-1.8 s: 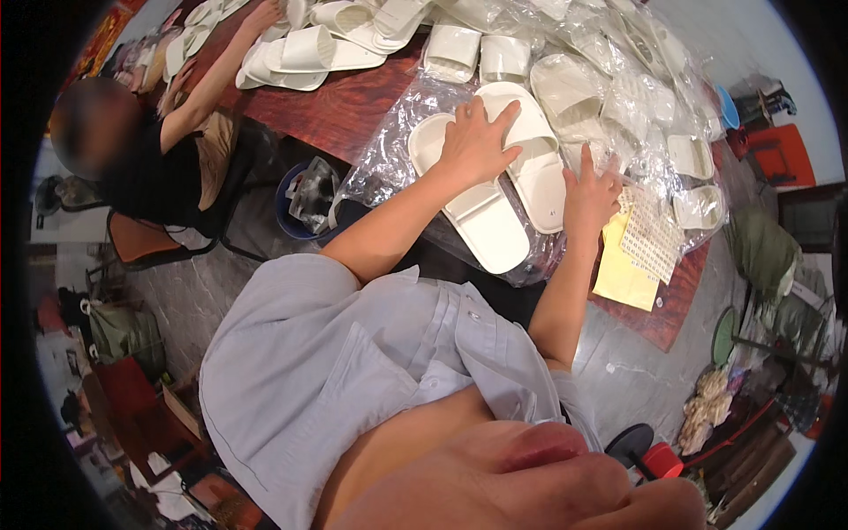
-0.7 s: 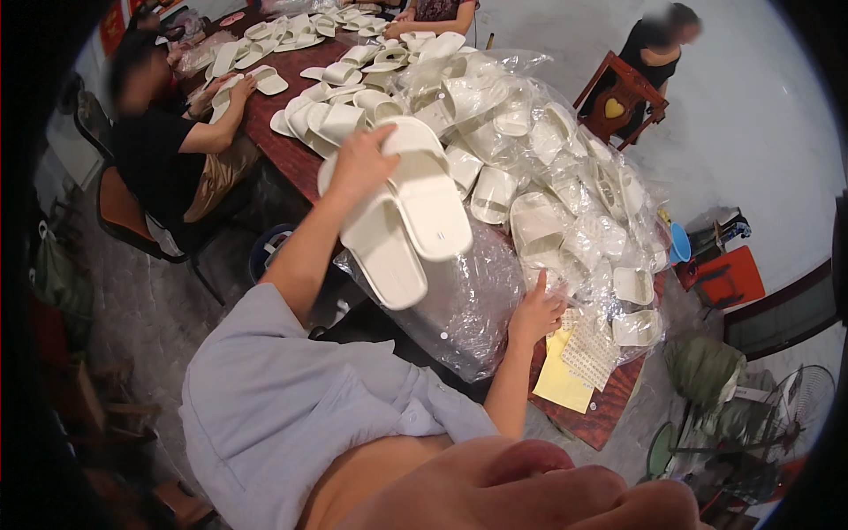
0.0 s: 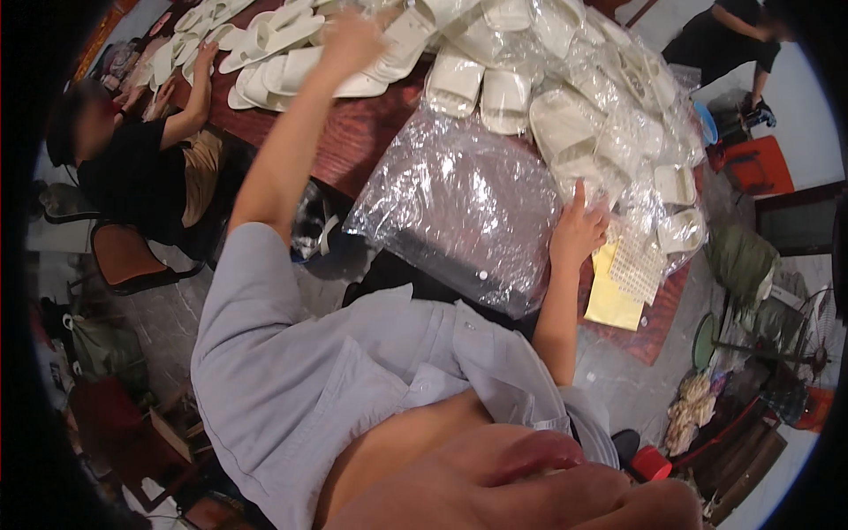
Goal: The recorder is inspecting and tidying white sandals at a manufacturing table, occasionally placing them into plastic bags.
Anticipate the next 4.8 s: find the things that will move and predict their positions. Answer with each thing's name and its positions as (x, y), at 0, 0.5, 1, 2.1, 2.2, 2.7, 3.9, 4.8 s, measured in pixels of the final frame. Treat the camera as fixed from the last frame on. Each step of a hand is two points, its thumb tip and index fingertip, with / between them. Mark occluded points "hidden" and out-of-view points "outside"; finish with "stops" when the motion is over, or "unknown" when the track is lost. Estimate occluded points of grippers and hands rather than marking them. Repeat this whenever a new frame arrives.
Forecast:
pair of white sandals: (583, 139) (580, 152) (605, 133) (472, 224) (476, 224) (472, 210) (488, 200) (555, 229)
clear plastic bag: (590, 151) (588, 163) (617, 147) (500, 230) (508, 230) (510, 218) (503, 217) (495, 215)
small round size sticker: hidden hidden hidden (506, 243) (507, 243) (513, 227) hidden hidden
left hand: (389, 45)/(386, 12) (535, 278)/(557, 247) (536, 277)/(556, 247) (529, 276)/(546, 247) (527, 278)/(545, 249) (533, 287)/(555, 265) (475, 126)/(466, 122) (447, 108)/(445, 110)
right hand: (568, 208)/(581, 181) (576, 203)/(606, 175) (647, 152)/(689, 140) (577, 272)/(579, 255) (578, 259)/(576, 254) (510, 215)/(517, 175) (506, 251)/(496, 224) (562, 243)/(557, 231)

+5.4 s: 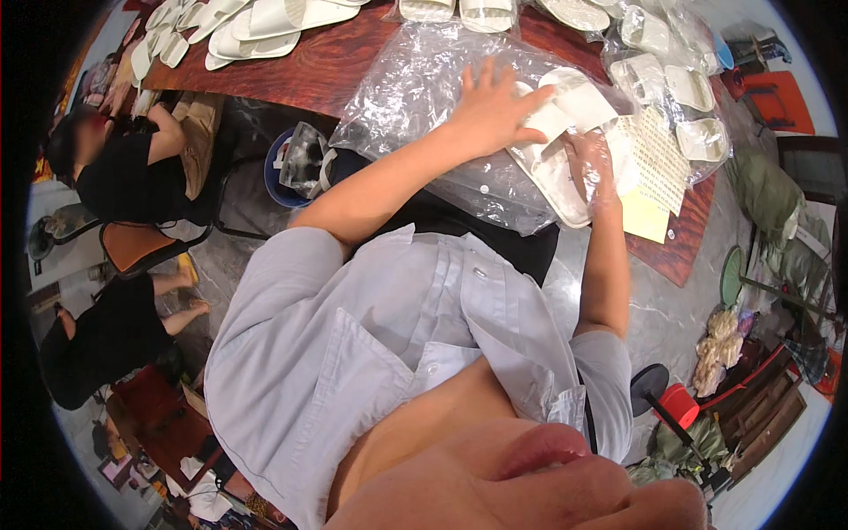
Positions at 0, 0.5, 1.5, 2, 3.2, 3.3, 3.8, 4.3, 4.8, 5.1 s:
pair of white sandals: (567, 132) (656, 213) (564, 108) (552, 111) (544, 120) (544, 120) (544, 123) (551, 127) stops
clear plastic bag: (484, 119) (482, 125) (447, 107) stops
small round size sticker: hidden hidden hidden hidden (532, 142) (531, 143) (531, 141) (660, 210) (670, 236) (671, 238)
left hand: (545, 136)/(557, 92) (529, 145)/(534, 102) (522, 133)/(524, 97) (413, 53)/(420, 42) (518, 102)/(536, 73) (518, 104)/(536, 74) (516, 100)/(535, 72) stops
right hand: (569, 146)/(565, 132) (666, 225)/(666, 212) (564, 103)/(563, 97) (551, 105)/(552, 94) (538, 156)/(541, 144) (536, 152)/(540, 141) (530, 146)/(534, 140) (661, 211)/(664, 209) (674, 237)/(680, 237) (672, 238)/(679, 243)

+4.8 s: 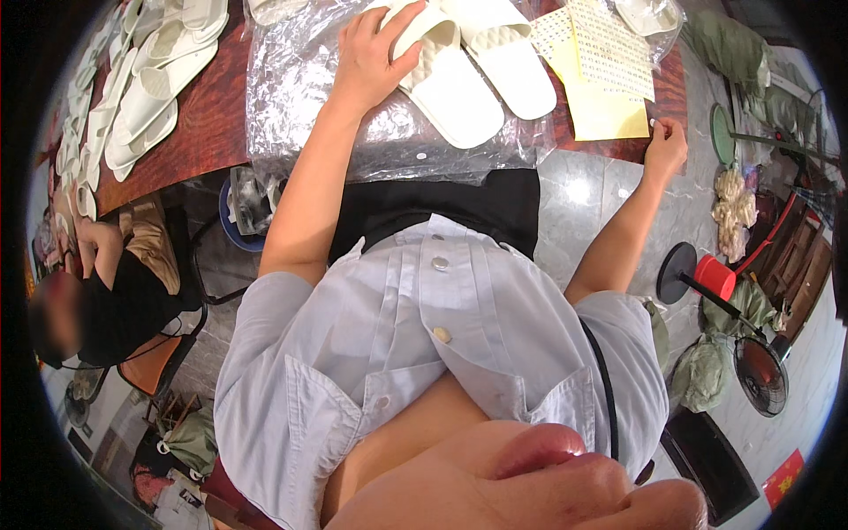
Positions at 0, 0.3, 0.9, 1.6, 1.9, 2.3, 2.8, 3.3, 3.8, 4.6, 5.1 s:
left hand: (417, 44)/(425, 7) (416, 44)/(422, 7) (421, 47)/(425, 7) (419, 46)/(427, 7) (419, 47)/(427, 8) (419, 46)/(426, 8) (419, 50)/(420, 5) (420, 46)/(428, 7) (421, 48)/(429, 7) (423, 49)/(428, 8) (433, 58)/(428, 8)
right hand: (656, 122)/(663, 120) (654, 123)/(664, 126) (634, 104)/(636, 99) (636, 106)/(636, 99) (635, 105)/(637, 100) (634, 105)/(636, 101) (635, 107)/(639, 100) (624, 108)/(636, 101) (559, 98)/(545, 84) (539, 74)/(548, 69) (492, 85)/(495, 74)

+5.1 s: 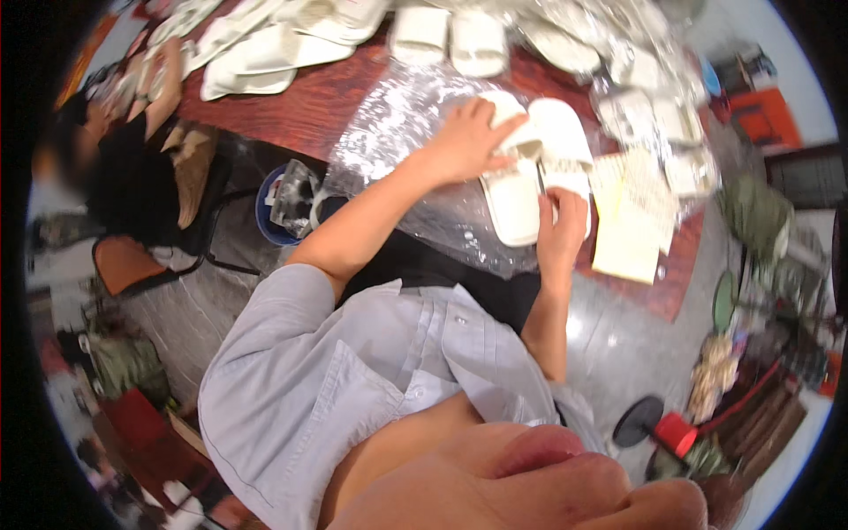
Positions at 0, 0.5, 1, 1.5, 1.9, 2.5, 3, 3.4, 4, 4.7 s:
pair of white sandals: (537, 166) (533, 158) (433, 79) hidden hidden hidden hidden hidden hidden hidden
pair of white sandals: (685, 148) (685, 148) (685, 148) (685, 148) (685, 148) (685, 148) (688, 149) (691, 135) (692, 142) (594, 151)
clear plastic bag: (688, 156) (688, 156) (688, 156) (688, 156) (688, 156) (688, 156) (691, 157) (694, 140) (698, 142) (624, 185)
left hand: (510, 160)/(525, 118) (554, 159)/(563, 121) (445, 64)/(454, 23) outside (443, 115)/(470, 86) (526, 213)/(545, 184) (526, 217)/(546, 188) (536, 212)/(550, 183) (540, 208)/(553, 178) (547, 206)/(564, 177)
right hand: (545, 201)/(550, 193) (551, 192)/(554, 182) (545, 191)/(554, 179) (546, 196)/(554, 184) (540, 199)/(550, 187) (574, 193)/(578, 179) (676, 129)/(698, 130) (687, 126)/(705, 135) (737, 133)/(733, 132) (691, 119)/(677, 96)

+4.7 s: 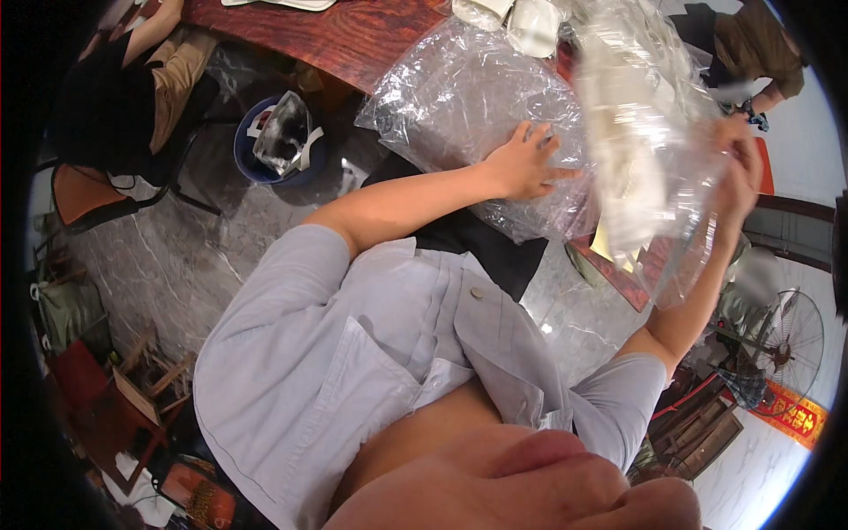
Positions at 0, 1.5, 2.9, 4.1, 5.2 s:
pair of white sandals: (633, 152) (510, 121) (524, 108) (510, 126) (551, 154)
clear plastic bag: (652, 185) (523, 134) (519, 117) (513, 141) (505, 145)
left hand: (555, 186)/(576, 165) (554, 198)/(561, 173) (480, 60)/(469, 45) (440, 92)/(445, 76) (435, 94)/(440, 82)
right hand: (718, 156)/(714, 137) (519, 149)/(507, 117) (545, 113)/(526, 108) (513, 144)/(508, 128) (550, 170)/(538, 145)

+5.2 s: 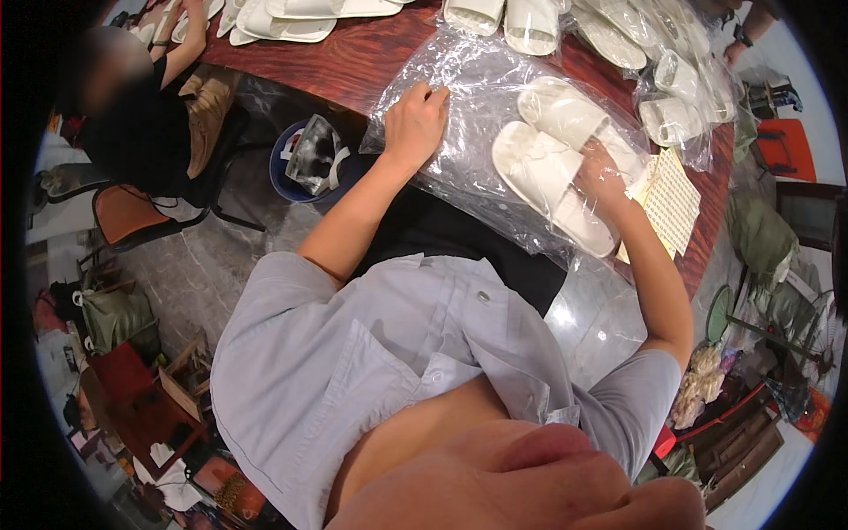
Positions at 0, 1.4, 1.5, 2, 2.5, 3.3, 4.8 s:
pair of white sandals: (567, 156) (609, 199) (621, 220) (675, 291) (452, 123) (576, 139) (570, 144)
clear plastic bag: (517, 152) (503, 144) (497, 144) (524, 145) (477, 133) stops
left hand: (442, 107)/(445, 94) (545, 167)/(562, 130) (548, 168)/(564, 132) (553, 168)/(564, 131) (546, 144)/(553, 107) (524, 126)/(530, 104) (587, 147)/(610, 114)
right hand: (571, 174)/(556, 148) (607, 212)/(600, 191) (621, 230)/(616, 209) (646, 280)/(661, 258) (453, 127)/(449, 107) (605, 176)/(604, 160) (597, 211)/(600, 210)

